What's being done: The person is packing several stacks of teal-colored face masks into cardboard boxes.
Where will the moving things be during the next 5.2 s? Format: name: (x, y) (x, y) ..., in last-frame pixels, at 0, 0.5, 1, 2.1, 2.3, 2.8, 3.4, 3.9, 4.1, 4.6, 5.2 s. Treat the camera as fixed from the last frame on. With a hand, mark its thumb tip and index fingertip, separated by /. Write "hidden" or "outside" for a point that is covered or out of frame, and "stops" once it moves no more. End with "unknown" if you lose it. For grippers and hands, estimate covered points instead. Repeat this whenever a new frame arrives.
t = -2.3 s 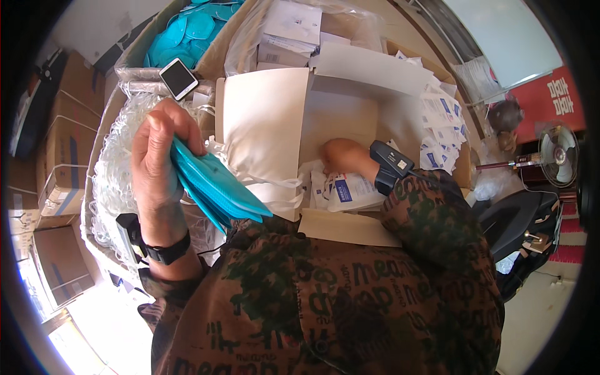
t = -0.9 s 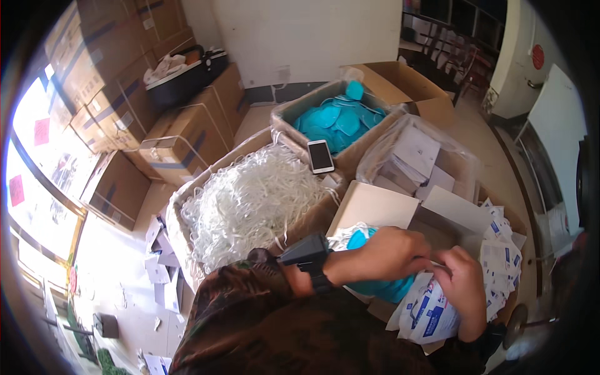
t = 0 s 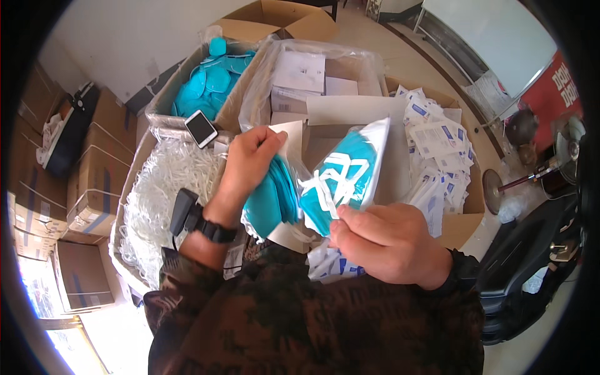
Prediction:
stack of teal face masks: (272, 199) (293, 229) (281, 227) (304, 218) (298, 213) (290, 208) (290, 202) (291, 170) (307, 223) (296, 261) (284, 144)
bunch of white and blue mask wrappers: (337, 258) (354, 237) (416, 210) (406, 186) (395, 183) (413, 186) hidden hidden hidden hidden hidden
single teal face mask: (342, 180) (332, 192) (320, 183) (330, 176) (318, 169) (324, 145) (321, 139) hidden hidden hidden hidden
left hand: (282, 135)/(275, 150) (314, 208)/(323, 188) (272, 174)/(273, 173) (298, 168)/(289, 175) (286, 162)/(279, 173) (288, 148)/(286, 152) (260, 124)/(279, 127) (239, 98)/(261, 109) (254, 153)/(285, 161) (291, 270)/(267, 230) (275, 204)/(256, 102)
right hand: (346, 241)/(347, 235) (359, 204)/(363, 202) (440, 154)/(437, 156) (404, 182)/(421, 159) (388, 196)/(401, 171) (416, 183)/(422, 158) (350, 139)/(341, 112) (297, 203)/(299, 115) (315, 230)/(304, 167) (316, 270)/(300, 225) (327, 173)/(299, 87)

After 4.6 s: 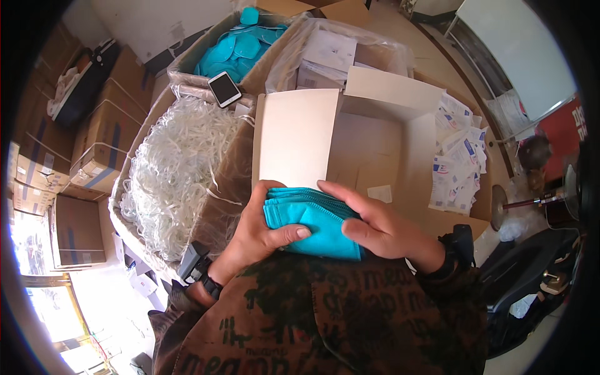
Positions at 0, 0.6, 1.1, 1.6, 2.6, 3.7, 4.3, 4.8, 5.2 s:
stack of teal face masks: (314, 223) (340, 81) (332, 53) (317, 41) (235, 60) (333, 201) (341, 207) (342, 215) (343, 215)
left hand: (307, 231)/(285, 189) (334, 125)/(308, 46) (333, 96)/(333, 75) (305, 53)/(320, 62) (203, 90)/(302, 68) (301, 172)/(312, 160) (308, 180)/(315, 171) (310, 190)/(319, 181) (299, 192)/(319, 177)
right hand: (336, 234)/(324, 185) (378, 117)/(362, 34) (379, 77)/(357, 13) (391, 106)/(371, 24) (316, 166)/(311, 164) (343, 172)/(337, 160) (351, 182)/(344, 179) (356, 185)/(356, 181) (371, 192)/(379, 189)

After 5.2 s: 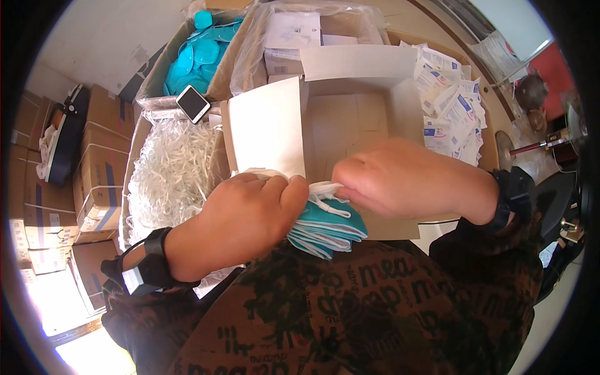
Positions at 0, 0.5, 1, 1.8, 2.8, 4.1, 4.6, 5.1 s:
stack of teal face masks: (325, 225) (319, 222) (215, 184) (308, 203) (269, 195) (312, 237) stops
left hand: (276, 209)/(292, 190) (276, 210)/(279, 196) (190, 193)/(186, 174) (273, 191)/(273, 180) (237, 198)/(238, 172) (272, 219)/(288, 202) (270, 210)/(288, 200) (266, 214)/(284, 199)
right hand: (352, 194)/(362, 187) (359, 194)/(370, 183) (453, 240)/(459, 226) (311, 186)/(315, 175) (414, 115)/(415, 137) (315, 211)/(324, 220) (308, 211)/(326, 210) (320, 220)/(316, 206)

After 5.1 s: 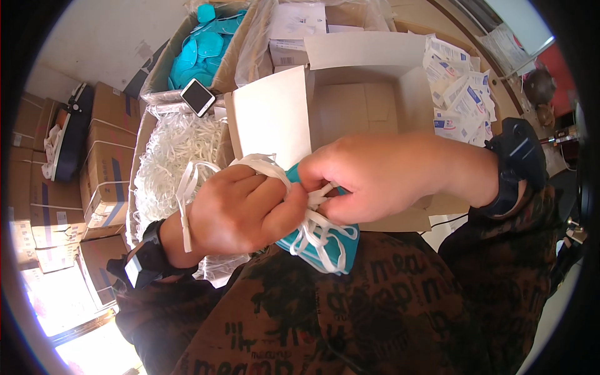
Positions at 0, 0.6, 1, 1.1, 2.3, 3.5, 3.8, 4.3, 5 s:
stack of teal face masks: (319, 232) (322, 230) (322, 232) (322, 231) (320, 228) (195, 162) (266, 185) (299, 210) (277, 184)
left hand: (272, 208)/(290, 193) (279, 207)/(292, 191) (279, 210)/(290, 195) (279, 210)/(291, 195) (284, 207)/(282, 194) (174, 169)/(166, 162) (228, 189)/(228, 162) (255, 200)/(272, 176) (238, 186)/(244, 162)
right hand: (327, 215)/(323, 200) (340, 198)/(346, 187) (341, 198)/(340, 186) (331, 198)/(332, 187) (340, 191)/(338, 179) (531, 179)/(527, 184) (430, 117)/(437, 143) (312, 212)/(321, 197) (411, 188)/(409, 182)

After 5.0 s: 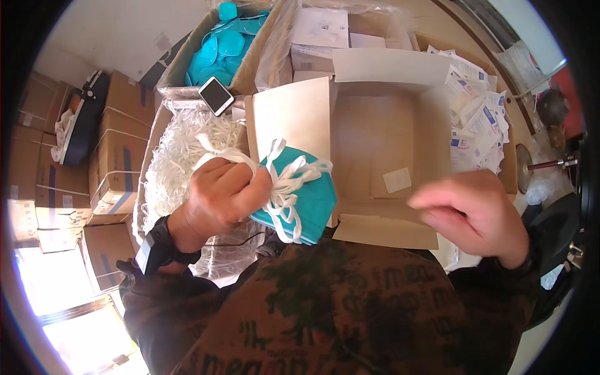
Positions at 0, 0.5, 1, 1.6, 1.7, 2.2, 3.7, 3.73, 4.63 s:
stack of teal face masks: (295, 195) (322, 224) (320, 227) (294, 202) (299, 208) (317, 228) (290, 217) (290, 217) (325, 211)
left hand: (256, 193)/(265, 171) (280, 205)/(295, 196) (277, 212)/(290, 202) (256, 200)/(265, 178) (258, 204)/(267, 183) (275, 213)/(287, 200) (253, 205)/(259, 191) (254, 206)/(260, 192) (286, 202)/(296, 187)
right hand: (426, 213)/(425, 208) (335, 200)/(344, 194) (372, 211)/(382, 205) (491, 172)/(485, 181) (458, 173)/(459, 186) (336, 228)/(353, 214) (456, 147)/(455, 173) (435, 149)/(432, 169) (356, 205)/(354, 189)

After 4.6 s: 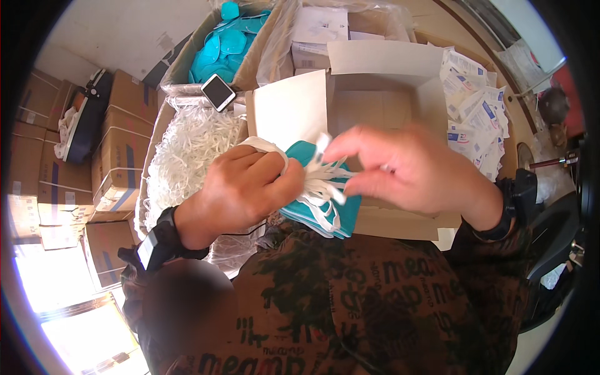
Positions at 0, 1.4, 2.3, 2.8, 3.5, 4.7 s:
stack of teal face masks: (321, 192) (147, 72) (101, 95) (77, 142) (89, 132) (101, 136)
left hand: (283, 186)/(292, 170) (152, 64)/(216, 22) (132, 76)/(169, 43) (140, 77)/(155, 49) (153, 71)/(169, 42) (139, 85)/(172, 61)
right hand: (350, 184)/(348, 170) (315, 101)/(310, 146) (316, 156)/(302, 173) (324, 157)/(317, 166) (286, 191)/(273, 194) (311, 164)/(299, 160)

